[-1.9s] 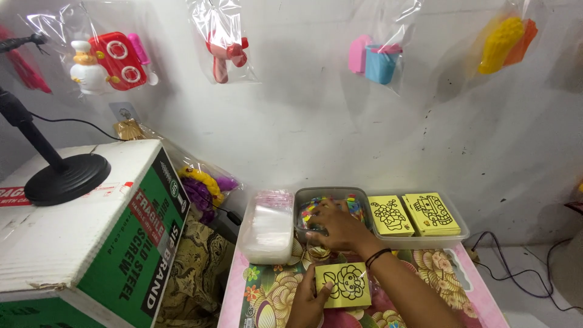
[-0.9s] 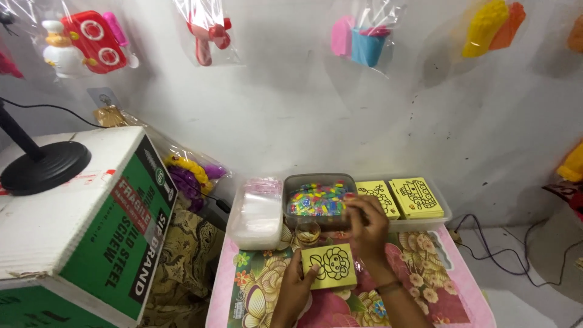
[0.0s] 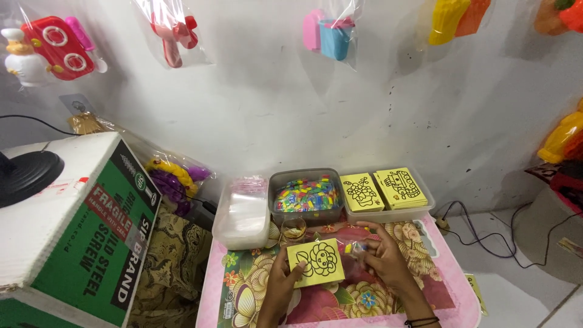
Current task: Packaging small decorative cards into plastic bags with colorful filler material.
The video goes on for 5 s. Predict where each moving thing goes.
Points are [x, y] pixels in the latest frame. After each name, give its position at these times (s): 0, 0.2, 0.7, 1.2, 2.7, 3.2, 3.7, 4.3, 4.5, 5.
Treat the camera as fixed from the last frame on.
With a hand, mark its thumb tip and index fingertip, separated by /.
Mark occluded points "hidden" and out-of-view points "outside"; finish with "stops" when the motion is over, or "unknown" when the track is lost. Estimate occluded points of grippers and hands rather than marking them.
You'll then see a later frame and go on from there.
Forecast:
yellow flower card in clear plastic bag: [315, 262] [317, 264] [319, 266] [320, 271] [327, 276] [330, 278] [329, 279] [323, 270] stops
small packet of colorful filler: [353, 248] [346, 250] [338, 253] [342, 263] [326, 264] [324, 264] [323, 263] [314, 257] [315, 257] [306, 259]
left hand: [306, 260]/[301, 247] [307, 262]/[299, 243] [310, 263]/[307, 246] [310, 264]/[308, 250] [319, 267]/[321, 264] [317, 266]/[323, 271] [315, 265]/[321, 271] [309, 260]/[315, 263] [309, 261]/[310, 269] [310, 260]/[313, 268]
right hand: [354, 253]/[359, 224] [348, 255]/[352, 227] [338, 260]/[344, 236] [340, 269]/[338, 253] [336, 269]/[337, 265] [335, 269]/[336, 266] [343, 269]/[340, 263] [382, 228]/[385, 222] [336, 226]/[324, 221] [314, 239]/[301, 233]

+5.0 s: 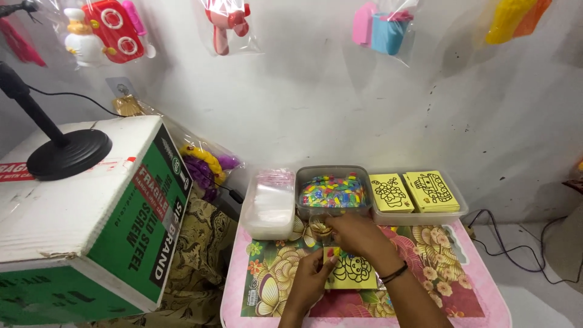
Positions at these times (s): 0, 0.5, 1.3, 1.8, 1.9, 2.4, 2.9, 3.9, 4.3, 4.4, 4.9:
yellow flower card in clear plastic bag: [350, 269] [349, 269] [349, 268] [349, 267] [349, 266] [349, 266] [346, 261] [347, 263] [341, 258] stops
small wooden stick: hidden hidden [339, 222] [426, 221] [417, 231] [412, 244] [394, 252] hidden hidden hidden hidden
left hand: [337, 255]/[339, 263] [337, 256]/[340, 260] [337, 255]/[342, 259] [337, 256]/[342, 260] [338, 255]/[343, 259] [336, 255]/[341, 254] [330, 254]/[335, 252] [332, 253]/[338, 249] [323, 247]/[331, 245] [320, 247]/[322, 240] [343, 265]/[331, 243]
right hand: [341, 234]/[328, 228] [333, 231]/[331, 234] [345, 221]/[341, 222] [425, 225]/[423, 229] [420, 236]/[421, 244] [410, 251]/[408, 251] [399, 259]/[390, 255] [378, 260]/[372, 257] [368, 258]/[365, 253] [367, 257]/[365, 252] [364, 260]/[365, 257]

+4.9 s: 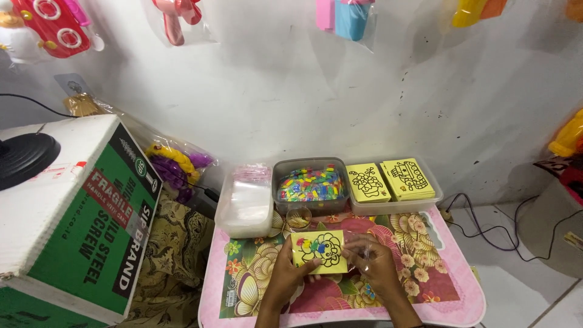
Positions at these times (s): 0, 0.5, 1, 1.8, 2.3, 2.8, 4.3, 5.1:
yellow flower card in clear plastic bag: [319, 252] [319, 252] [322, 254] [318, 251] [343, 247] [337, 268] [340, 282] [337, 269]
small packet of colorful filler: [312, 246] [312, 252] [315, 250] [312, 251] [345, 260] [347, 279] [352, 291] [347, 276]
left hand: [322, 259]/[310, 237] [320, 258]/[308, 235] [323, 262]/[313, 240] [321, 258]/[309, 237] [313, 250]/[319, 250] [321, 262]/[312, 237] [314, 250]/[314, 260] [313, 249]/[312, 257]
right hand: [344, 252]/[345, 249] [355, 249]/[342, 242] [362, 242]/[329, 246] [365, 252]/[361, 228] [365, 245]/[395, 219] [354, 253]/[365, 221] [349, 254]/[350, 257] [348, 257]/[355, 231]

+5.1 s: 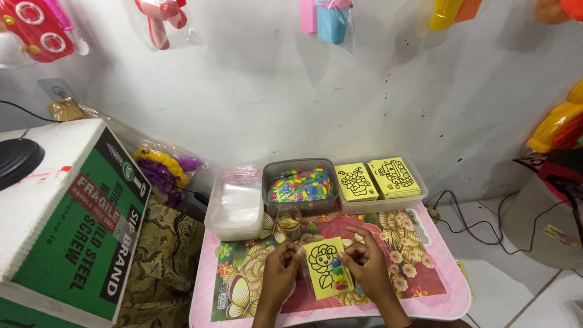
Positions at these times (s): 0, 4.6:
yellow flower card in clear plastic bag: [328, 268] [488, 275]
small packet of colorful filler: [338, 274] [498, 280]
right hand: [338, 256]/[345, 230] [419, 216]/[419, 202]

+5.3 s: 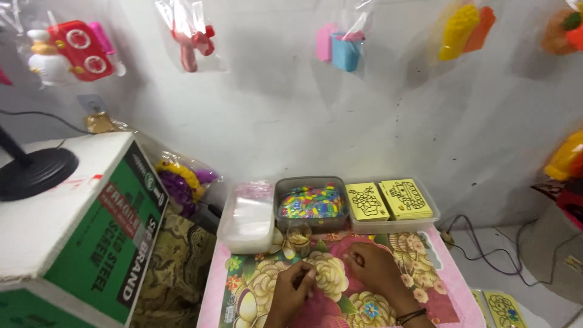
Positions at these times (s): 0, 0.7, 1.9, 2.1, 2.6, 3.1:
empty clear plastic bag: hidden [254, 219] [345, 266] [348, 262] [344, 256] [339, 258]
left hand: [314, 271]/[314, 279] [263, 234]/[264, 226] [344, 289]/[346, 286] [344, 293]/[347, 288] [337, 288]/[344, 286] [319, 268]/[318, 259]
right hand: [347, 256]/[363, 264] [356, 249]/[370, 261] [376, 246]/[355, 257] [376, 252]/[356, 255] [360, 254]/[359, 254] [364, 246]/[363, 246]

